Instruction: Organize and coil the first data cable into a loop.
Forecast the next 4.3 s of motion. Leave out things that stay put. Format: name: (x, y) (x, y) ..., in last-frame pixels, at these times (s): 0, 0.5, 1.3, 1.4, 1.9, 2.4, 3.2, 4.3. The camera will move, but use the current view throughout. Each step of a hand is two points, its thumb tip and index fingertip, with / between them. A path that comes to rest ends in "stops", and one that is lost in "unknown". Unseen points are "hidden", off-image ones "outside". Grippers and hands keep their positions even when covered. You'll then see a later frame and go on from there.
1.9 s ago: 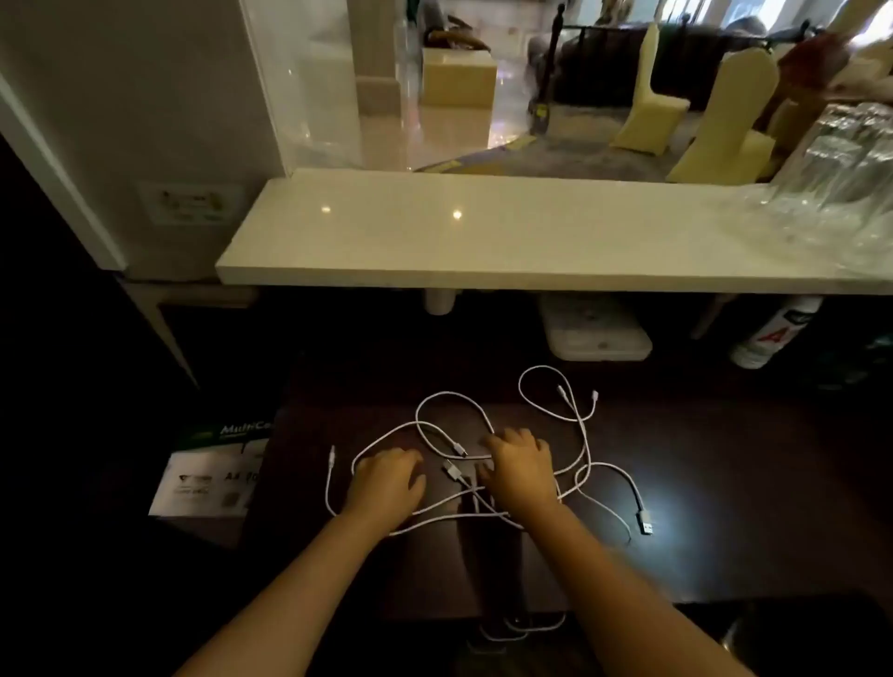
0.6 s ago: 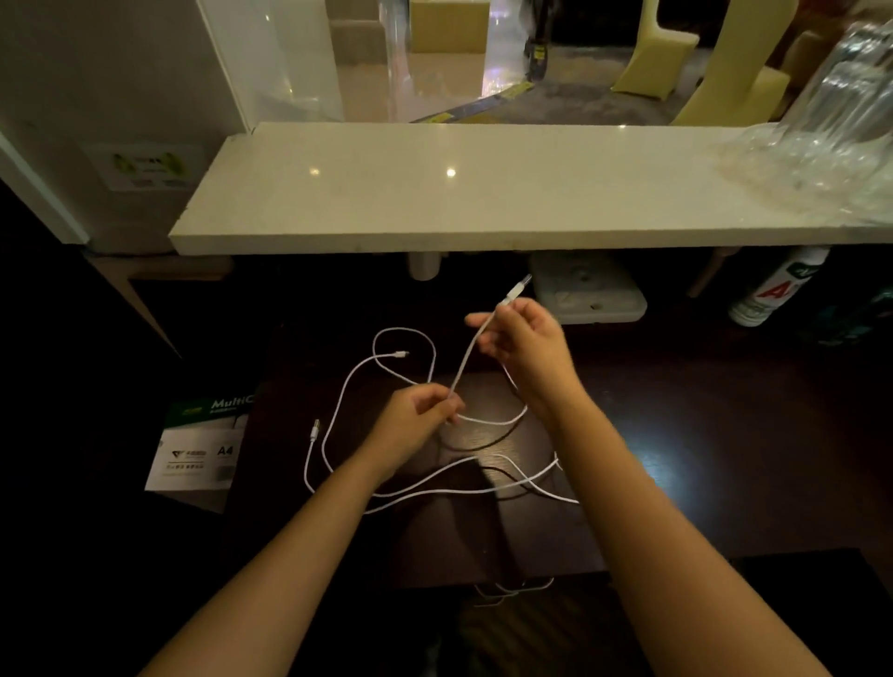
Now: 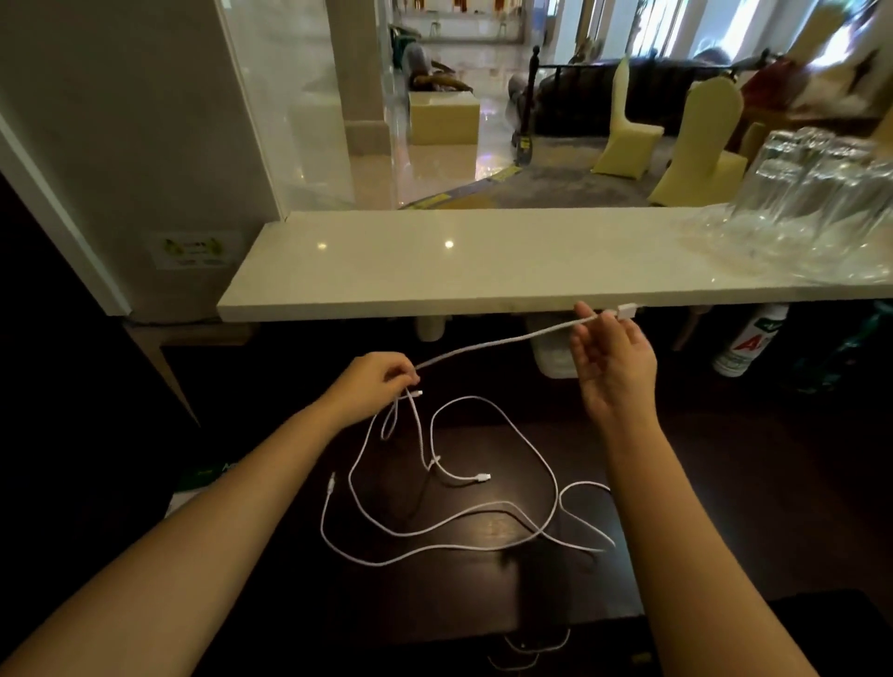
thick white USB cable: (413, 391) (469, 7) (469, 330) (466, 330) (451, 326) (424, 338) (385, 413) (397, 433)
left hand: (410, 375)/(417, 383) outside (464, 233)/(485, 238) (451, 234)/(471, 237) (355, 242)/(368, 237) (300, 245)/(317, 241) (282, 274)/(314, 261) (408, 384)/(409, 376)
right hand: (600, 314)/(602, 316) (597, 258)/(606, 262) (456, 354)/(473, 284) (446, 375)/(447, 311) (508, 375)/(518, 387) (535, 447)/(508, 477) (472, 398)/(458, 395) (412, 343)/(439, 349)

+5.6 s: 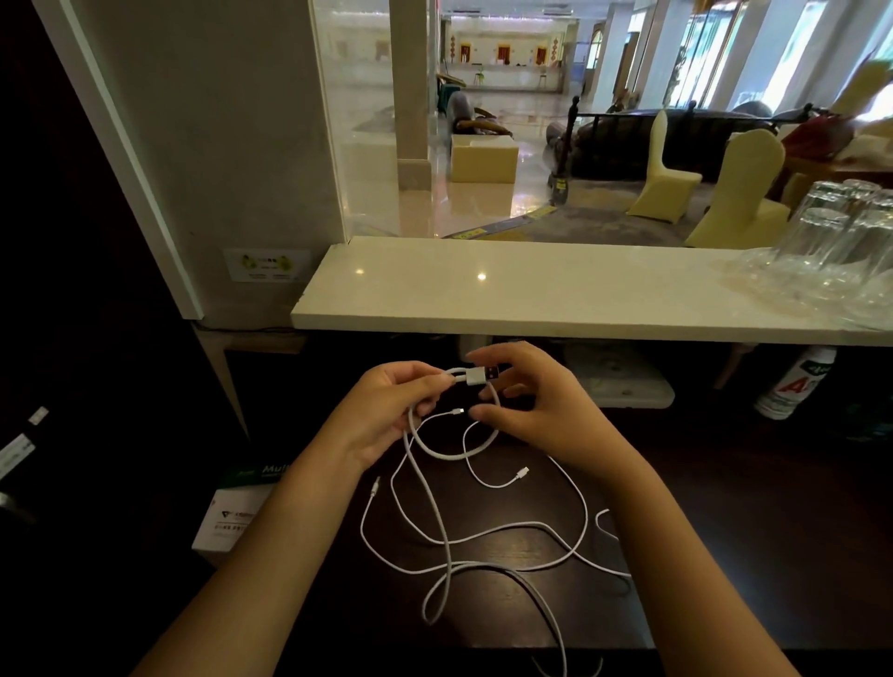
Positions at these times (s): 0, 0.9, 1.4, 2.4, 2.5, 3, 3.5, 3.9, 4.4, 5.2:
thick white USB cable: (444, 433) (462, 417) (454, 409) (439, 398) (442, 408) (449, 403) (444, 419) (434, 402) (396, 396) (422, 455)
left hand: (452, 381)/(456, 383) (452, 378)/(483, 390) (439, 367)/(462, 373) (394, 344)/(409, 343) (406, 367)/(422, 367) (423, 396)/(436, 400) (431, 403)/(453, 396) (415, 388)/(427, 381) (354, 374)/(373, 357) (405, 447)/(423, 447)
right hand: (471, 410)/(466, 363) (511, 375)/(502, 361) (521, 342)/(515, 317) (547, 423)/(552, 433) (547, 410)/(559, 424) (508, 363)/(480, 354) (449, 412)/(444, 415) (447, 449)/(447, 445) (521, 509)/(514, 509) (459, 405)/(436, 411)

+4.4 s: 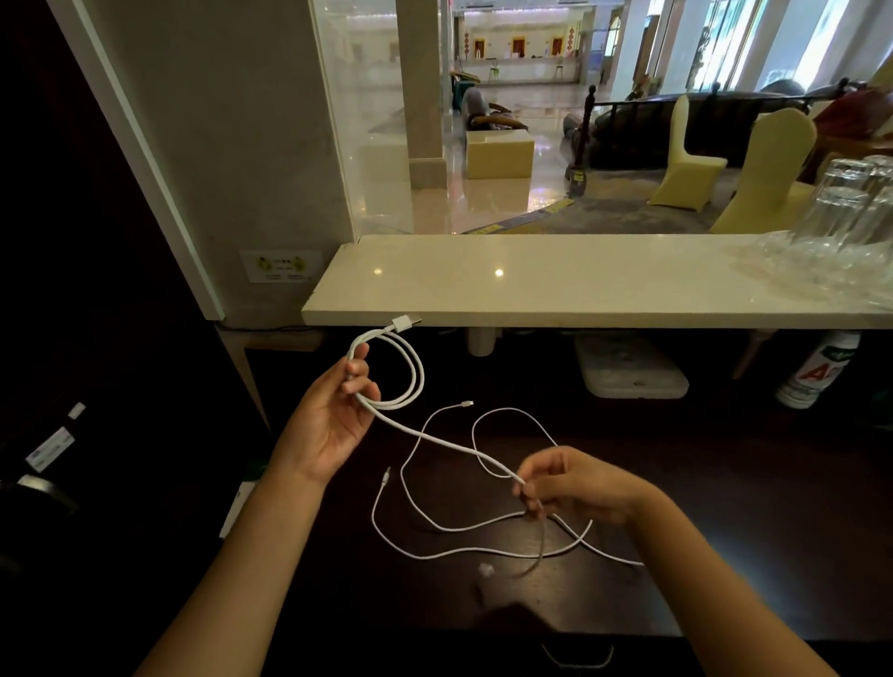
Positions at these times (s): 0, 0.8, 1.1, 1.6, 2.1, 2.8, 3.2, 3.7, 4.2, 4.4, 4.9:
thick white USB cable: (393, 384) (422, 441) (416, 422) (432, 424) (447, 433) (433, 403) (453, 411) (443, 422) (450, 423) (462, 434) (442, 415)
left hand: (350, 362)/(371, 347) (407, 433)/(424, 433) (401, 414)/(420, 406) (398, 412)/(416, 405) (413, 420)/(431, 419) (401, 403)/(414, 394) (419, 411)/(433, 405) (409, 415)/(420, 410) (419, 417)/(434, 411) (434, 426)/(451, 421) (407, 417)/(420, 410)
right hand: (519, 492)/(511, 493) (457, 392)/(435, 399) (413, 457)/(404, 454) (456, 432)/(444, 430) (480, 426)/(475, 435) (477, 471)/(480, 478) (487, 436)/(498, 424) (481, 443)/(460, 433) (466, 428)/(465, 393) (473, 407)/(471, 397) (517, 390)/(521, 394)

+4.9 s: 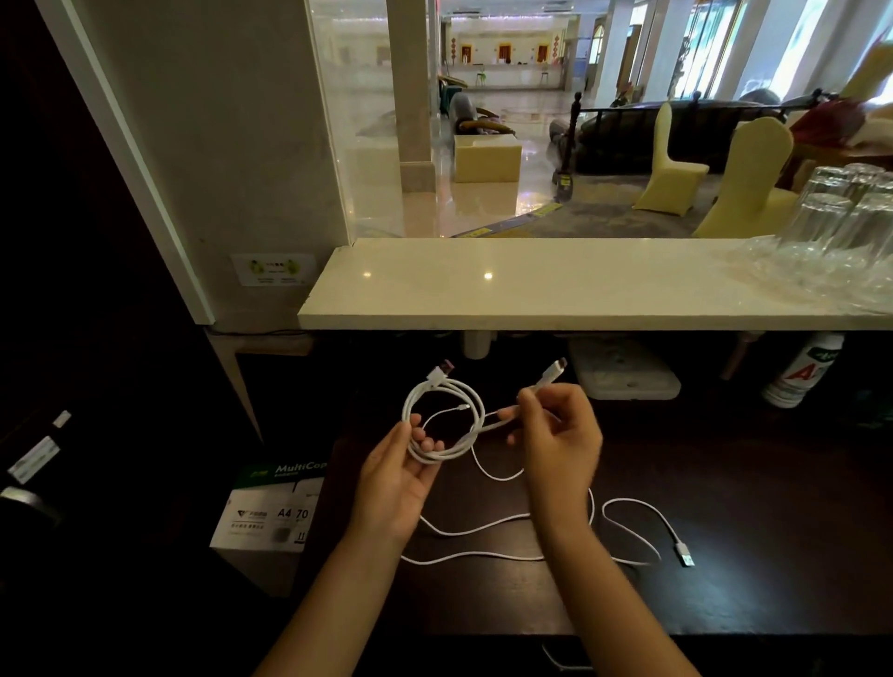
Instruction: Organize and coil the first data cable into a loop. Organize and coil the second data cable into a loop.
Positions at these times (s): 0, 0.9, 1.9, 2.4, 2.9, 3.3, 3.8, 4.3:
thick white USB cable: (446, 419) (466, 444) (442, 466) (412, 478) (380, 449) (369, 422) (367, 450) (367, 448)
left hand: (410, 421)/(424, 415) (436, 430)/(453, 433) (411, 456)/(440, 455) (390, 480)/(388, 437) (355, 444)/(355, 431) (346, 425)/(348, 410) (344, 450)/(344, 435) (360, 473)/(352, 456)
right hand: (522, 393)/(526, 397) (495, 422)/(471, 428) (462, 443)/(464, 445) (440, 464)/(434, 472) (399, 439)/(401, 443) (389, 419)/(391, 420) (386, 441)/(387, 446) (410, 472)/(410, 463)

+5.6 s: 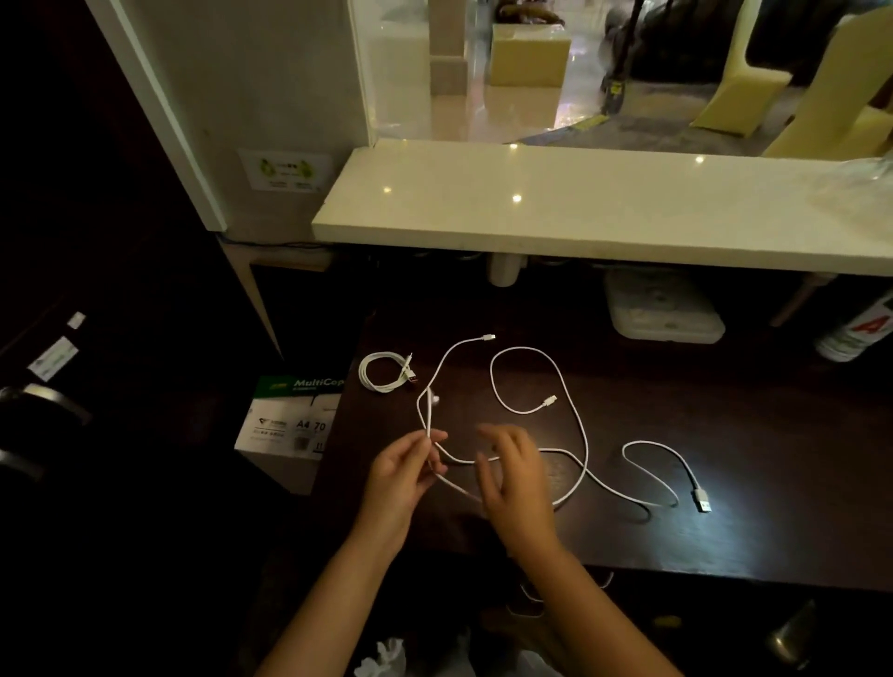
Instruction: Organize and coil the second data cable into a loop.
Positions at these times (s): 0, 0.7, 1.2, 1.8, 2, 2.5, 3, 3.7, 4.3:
white data cable: (558, 496) (540, 353) (485, 417) (485, 443) (486, 439) (490, 443) (509, 422) (498, 399) (457, 358)
left hand: (428, 439)/(447, 433) (459, 426)/(465, 443) (469, 391)/(489, 389) (489, 420)/(508, 429) (475, 401)/(496, 413) (470, 404)/(493, 418) (467, 412)/(487, 424) (476, 380)/(499, 380) (427, 329)/(453, 301)
right hand: (478, 454)/(473, 426) (672, 286)/(674, 291) (536, 460)/(521, 470) (507, 405)/(503, 404) (504, 414)/(493, 394) (518, 411)/(502, 393) (546, 376)/(539, 373) (570, 353)/(538, 342) (473, 456)/(454, 475)

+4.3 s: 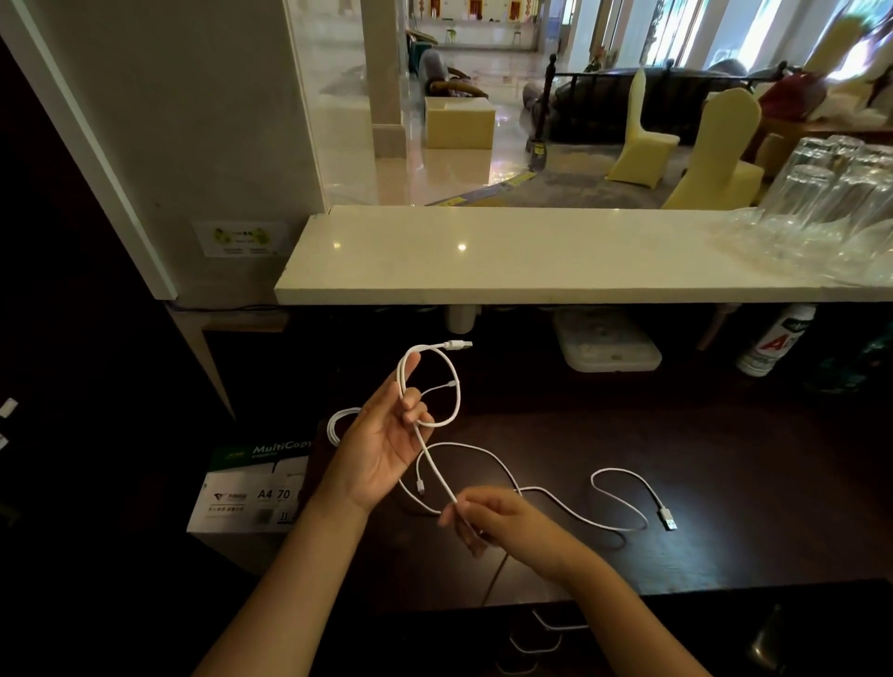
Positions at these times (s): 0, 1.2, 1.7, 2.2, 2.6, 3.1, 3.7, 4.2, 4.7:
white data cable: (428, 408) (447, 403) (420, 402) (390, 373) (399, 397) (428, 421) (418, 412) (421, 405) (403, 392)
left hand: (406, 385)/(425, 355) (431, 399)/(448, 374) (415, 379)/(439, 371) (371, 355)/(388, 333) (391, 377)/(428, 361) (418, 407)/(438, 393) (414, 396)/(436, 380) (397, 391)/(408, 377) (380, 382)/(382, 375)
right hand: (455, 503)/(440, 526) (485, 350)/(460, 337) (434, 415)/(422, 396) (447, 450)/(435, 448) (493, 454)/(517, 464) (485, 352)/(466, 363) (428, 420)/(427, 422) (449, 418)/(423, 431) (458, 457)/(450, 458)

